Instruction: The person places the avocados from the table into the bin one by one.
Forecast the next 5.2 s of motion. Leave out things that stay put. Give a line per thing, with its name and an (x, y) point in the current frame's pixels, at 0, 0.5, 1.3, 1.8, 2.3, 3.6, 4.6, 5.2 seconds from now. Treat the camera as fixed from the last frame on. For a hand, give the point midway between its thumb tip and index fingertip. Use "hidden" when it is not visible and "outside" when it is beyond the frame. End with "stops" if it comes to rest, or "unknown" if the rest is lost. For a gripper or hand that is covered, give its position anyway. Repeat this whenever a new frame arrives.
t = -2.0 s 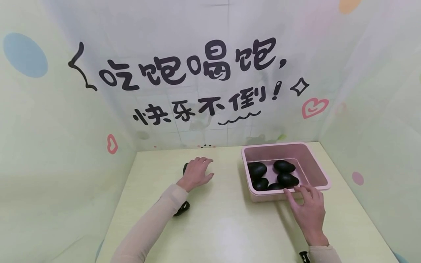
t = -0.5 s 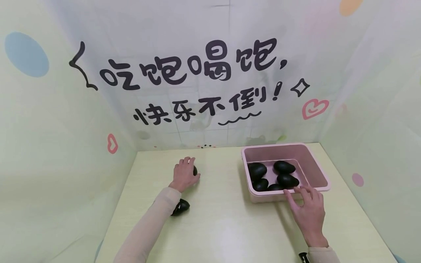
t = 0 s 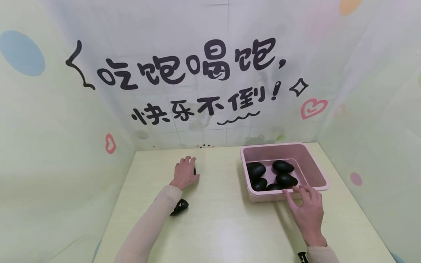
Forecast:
dark avocado: (191, 170) (191, 171) (188, 171) (188, 170) (193, 166) (213, 163) (229, 162) (241, 157)
left hand: (191, 166) (189, 168) (185, 170) (185, 169) (190, 165) (211, 161) (228, 161) (240, 156)

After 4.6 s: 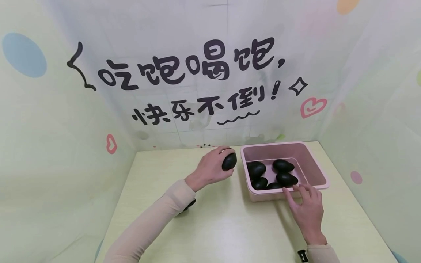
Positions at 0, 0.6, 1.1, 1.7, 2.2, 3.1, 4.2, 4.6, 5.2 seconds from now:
dark avocado: (229, 161) (241, 156) (252, 162) (260, 168) (265, 171) (269, 177) stops
left hand: (228, 161) (239, 155) (250, 162) (258, 168) (263, 171) (262, 172) (243, 168) (237, 166) (229, 163)

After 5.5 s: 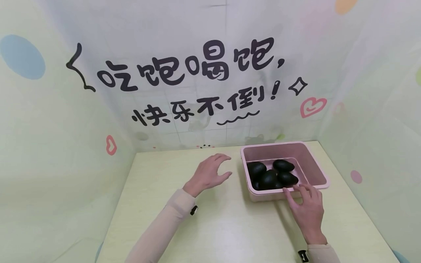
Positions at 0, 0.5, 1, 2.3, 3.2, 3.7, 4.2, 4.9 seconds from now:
dark avocado: hidden (183, 207) (183, 207) (183, 207) (177, 204) (176, 204) (178, 198) (184, 188)
left hand: (225, 166) (213, 170) (205, 176) (186, 194) (175, 201) (175, 200) (176, 196) (183, 186)

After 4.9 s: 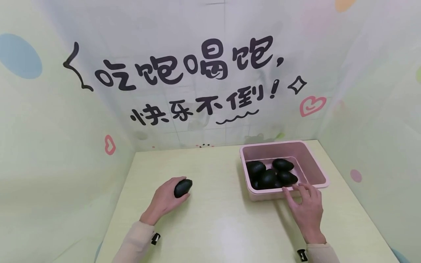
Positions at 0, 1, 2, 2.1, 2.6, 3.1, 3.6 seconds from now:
dark avocado: (183, 188) (198, 176) (215, 170) (216, 170) (224, 172) (228, 176) (235, 175)
left hand: (182, 186) (197, 175) (214, 170) (214, 170) (221, 172) (226, 176) (232, 176)

